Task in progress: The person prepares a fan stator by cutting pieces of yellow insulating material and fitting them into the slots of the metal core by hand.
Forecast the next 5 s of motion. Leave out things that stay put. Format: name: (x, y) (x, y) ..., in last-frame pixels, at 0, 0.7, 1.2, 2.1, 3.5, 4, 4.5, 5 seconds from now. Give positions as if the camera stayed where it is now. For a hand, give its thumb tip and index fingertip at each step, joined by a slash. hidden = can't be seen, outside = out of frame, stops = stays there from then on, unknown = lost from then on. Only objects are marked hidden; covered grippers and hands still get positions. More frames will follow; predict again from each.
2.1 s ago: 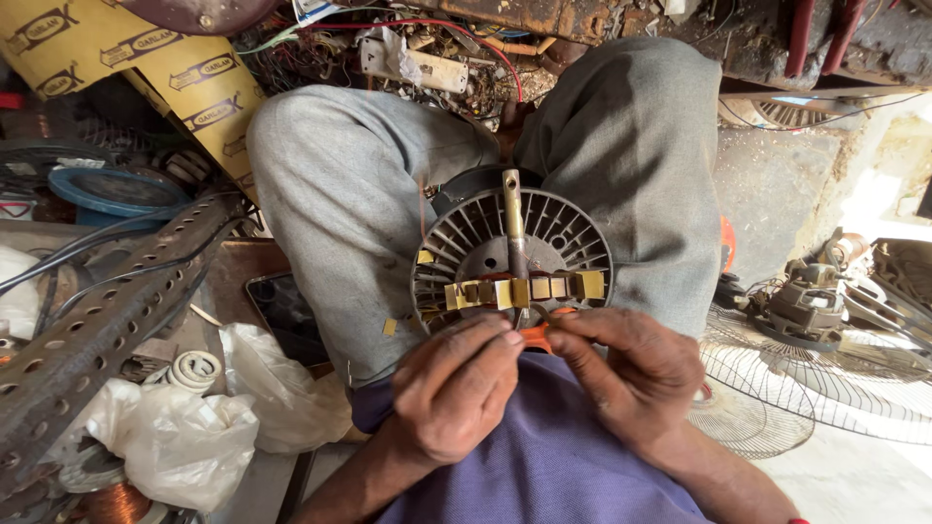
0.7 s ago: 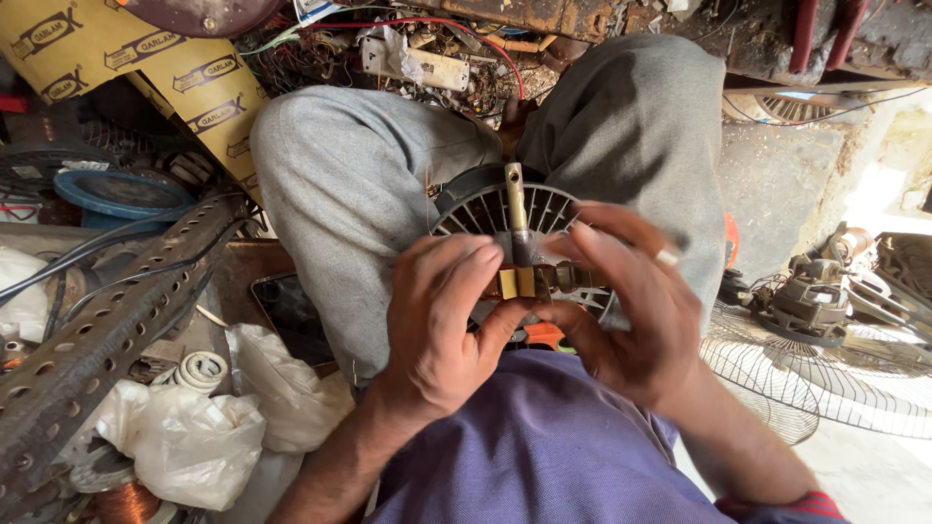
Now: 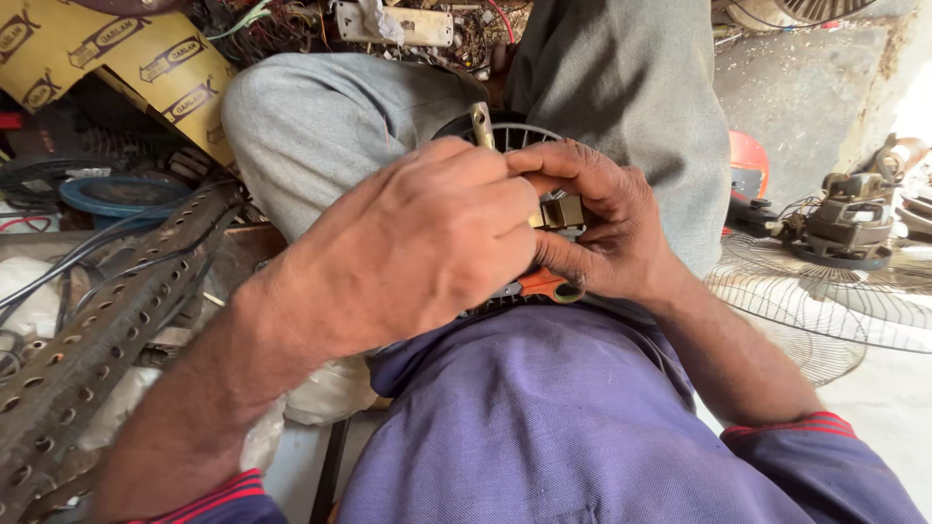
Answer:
fan stator with shaft and yellow insulation: (536, 214) (553, 214) (551, 211) (568, 216) (514, 231) (504, 237) (506, 246) (492, 239)
left hand: (514, 253)/(499, 251) (528, 265)/(496, 263) (524, 250)/(491, 253) (534, 258)/(515, 253) (503, 261)/(501, 245) (502, 256)/(498, 242) (510, 273)/(496, 248) (470, 275)/(468, 262)
right hand: (517, 249)/(517, 161) (526, 251)/(520, 168) (528, 251)/(520, 161) (537, 241)/(528, 184) (549, 247)/(562, 223) (546, 245)/(548, 223) (588, 222)/(572, 186) (474, 220)/(434, 226)

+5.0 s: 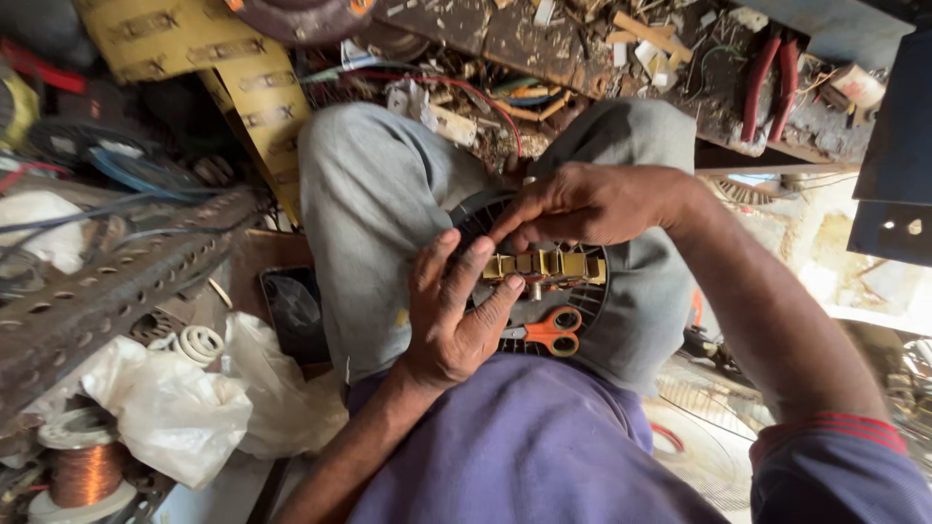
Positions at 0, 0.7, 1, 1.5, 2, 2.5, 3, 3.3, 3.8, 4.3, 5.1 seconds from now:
fan stator with shaft and yellow insulation: (536, 266) (534, 275) (534, 275) (538, 269) (535, 263) (542, 271) (542, 271) (549, 261) (573, 260) (548, 260) (579, 253)
thin copper wire: (495, 240) (458, 241) (525, 247) (501, 245) (491, 229) (547, 196) (563, 197) (599, 284) (564, 221) (566, 218) (609, 244)
left hand: (511, 289)/(520, 272) (448, 251)/(435, 220) (461, 255)/(457, 243) (511, 280)/(510, 266) (515, 288)/(502, 279) (501, 220)/(488, 218) (537, 243)/(534, 233) (562, 305)/(569, 288) (554, 284)/(563, 253) (528, 278)/(505, 202) (565, 300)/(578, 278)
right hand: (529, 245)/(491, 245) (515, 249)/(476, 255) (545, 238)/(527, 245) (510, 241)/(497, 238) (496, 202)/(496, 196) (560, 167)/(556, 165) (602, 389)/(574, 358) (623, 350)/(617, 333) (577, 217)/(576, 208) (584, 204)/(582, 194) (623, 251)/(642, 245)

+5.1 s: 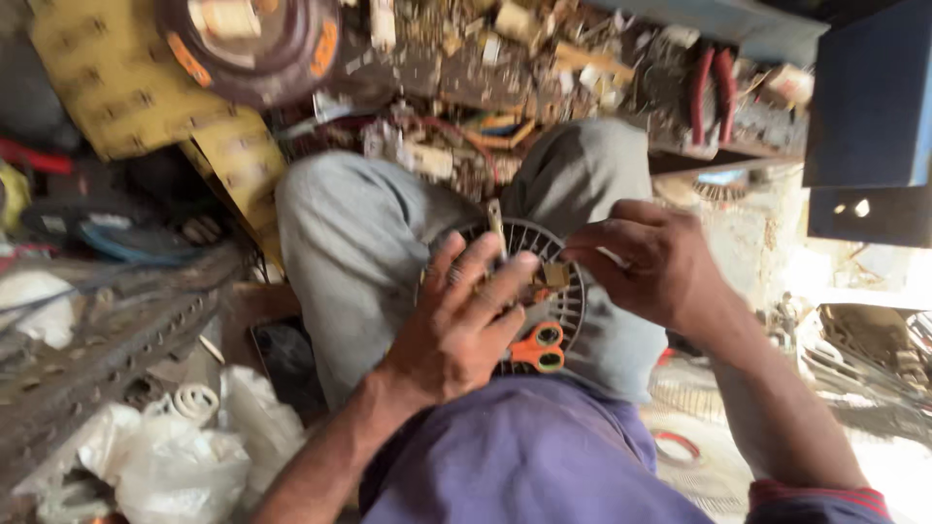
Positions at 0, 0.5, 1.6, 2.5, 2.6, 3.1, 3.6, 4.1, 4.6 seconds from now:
fan stator with shaft and yellow insulation: (524, 278) (511, 285) (519, 267) (518, 296) (518, 296) (518, 296) (519, 281) (508, 289) (504, 293)
thin copper wire: (562, 256) (528, 271) (544, 262) (528, 221) (534, 234) (528, 232) (606, 242) (525, 268) (518, 249)
left hand: (525, 322)/(533, 298) (498, 248)/(498, 239) (510, 286)/(505, 269) (515, 229)/(501, 206) (525, 231)/(505, 224) (521, 294)/(514, 284) (539, 329)/(531, 317) (506, 264)/(507, 253) (521, 242)/(503, 233)
right hand: (577, 261)/(594, 253) (549, 343)/(546, 332) (535, 283)/(546, 260) (535, 199)/(537, 197) (552, 220)/(551, 217) (538, 204)/(541, 198) (633, 253)/(652, 240) (550, 338)/(553, 313) (550, 270)/(551, 264)

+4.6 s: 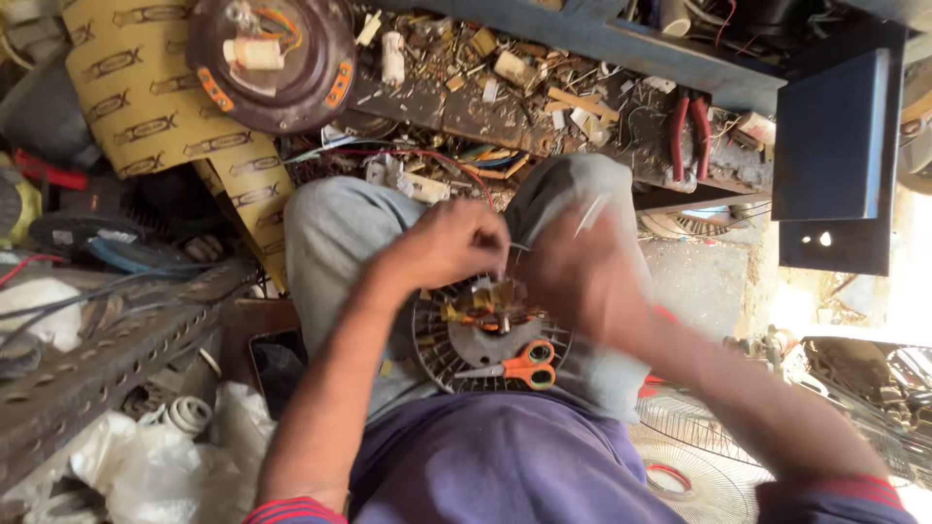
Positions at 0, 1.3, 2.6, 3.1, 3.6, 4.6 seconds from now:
fan stator with shaft and yellow insulation: (498, 298) (505, 292) (521, 278) (494, 287) (498, 296) (508, 279)
thin copper wire: (513, 259) (523, 240) (538, 324) (511, 272) (518, 242) (525, 294)
left hand: (516, 252)/(499, 243) (502, 278)/(507, 272) (505, 277)/(505, 246) (506, 254)/(503, 244) (518, 231)/(510, 218) (506, 279)/(507, 261)
right hand: (542, 280)/(543, 275) (556, 353)/(543, 347) (565, 354)/(561, 340) (538, 308)/(540, 298) (533, 229)/(540, 231) (579, 368)/(571, 354)

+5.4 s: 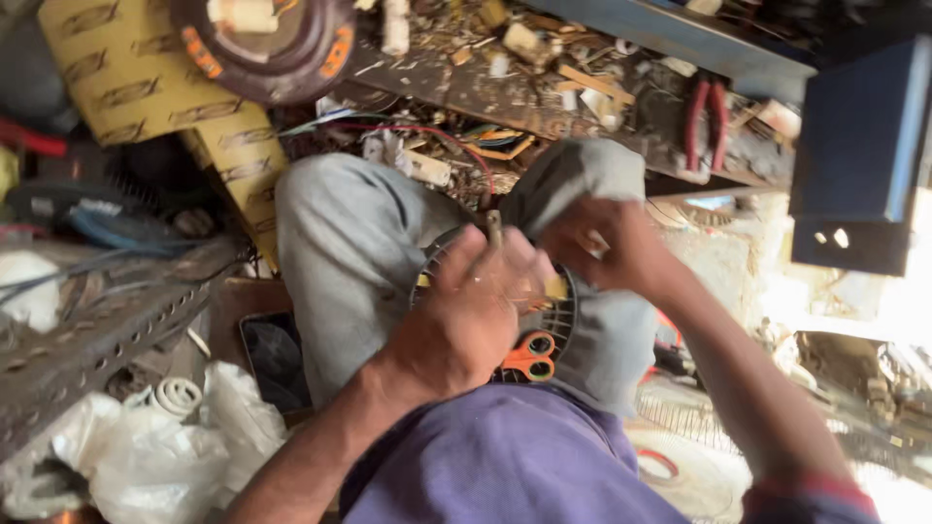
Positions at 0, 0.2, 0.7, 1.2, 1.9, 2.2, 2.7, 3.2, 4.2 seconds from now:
fan stator with shaft and yellow insulation: (527, 291) (504, 299) (526, 288) (511, 284) (498, 285) (497, 292) (521, 287) (521, 287) (496, 283)
thin copper wire: (539, 250) (530, 217) (541, 250) (545, 311) (560, 260) (513, 251) (534, 212) (537, 243) (513, 207)
left hand: (522, 320)/(530, 290) (528, 245)/(521, 229) (527, 308)/(529, 290) (511, 313)/(513, 292) (527, 321)/(527, 303) (522, 244)/(507, 235) (526, 243)/(515, 233) (528, 293)/(527, 282) (501, 277)/(502, 264)
right hand: (560, 252)/(554, 239) (550, 202)/(547, 191) (552, 231)/(550, 221) (569, 329)/(562, 323) (568, 269)/(572, 262) (545, 255)/(546, 253) (551, 207)/(540, 195) (545, 226)/(539, 217) (563, 351)/(567, 349)

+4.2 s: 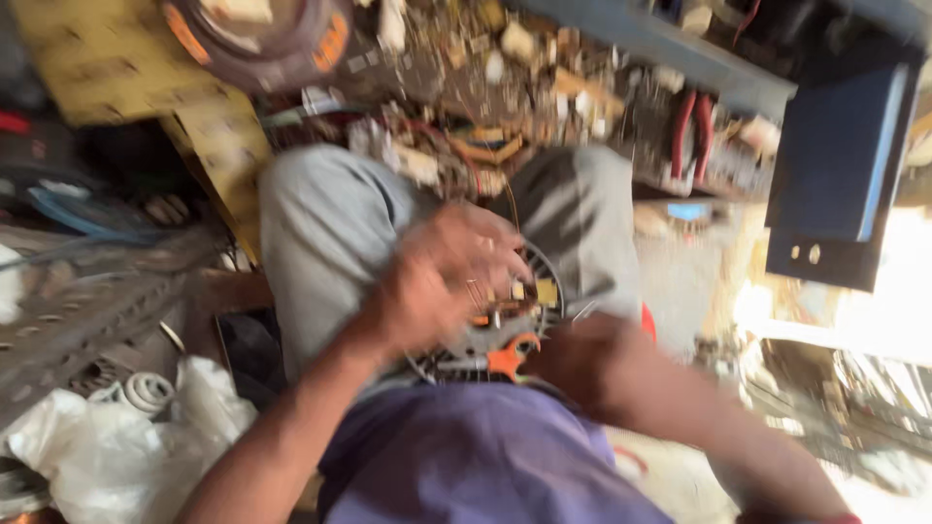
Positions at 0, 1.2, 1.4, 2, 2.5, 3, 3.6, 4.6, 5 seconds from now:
fan stator with shaft and yellow insulation: (499, 298) (491, 312) (521, 292) (520, 277) (507, 294) (503, 301) (515, 257) (498, 251) (504, 280)
thin copper wire: (514, 218) (503, 263) (547, 333) (545, 323) (522, 241) (510, 286) (513, 257) (508, 282) (503, 306)
left hand: (501, 289)/(502, 275) (506, 267)/(492, 257) (512, 297)/(521, 286) (510, 294)/(514, 288) (502, 271)/(505, 255) (509, 272)/(501, 260) (484, 322)/(472, 253) (499, 307)/(478, 232) (490, 327)/(496, 303)
right hand: (558, 363)/(563, 361) (522, 279)/(533, 264) (579, 354)/(572, 343) (567, 358)/(575, 350) (537, 350)/(544, 348) (533, 301)/(538, 302) (531, 213)/(529, 191) (537, 297)/(517, 285) (537, 321)/(513, 307)

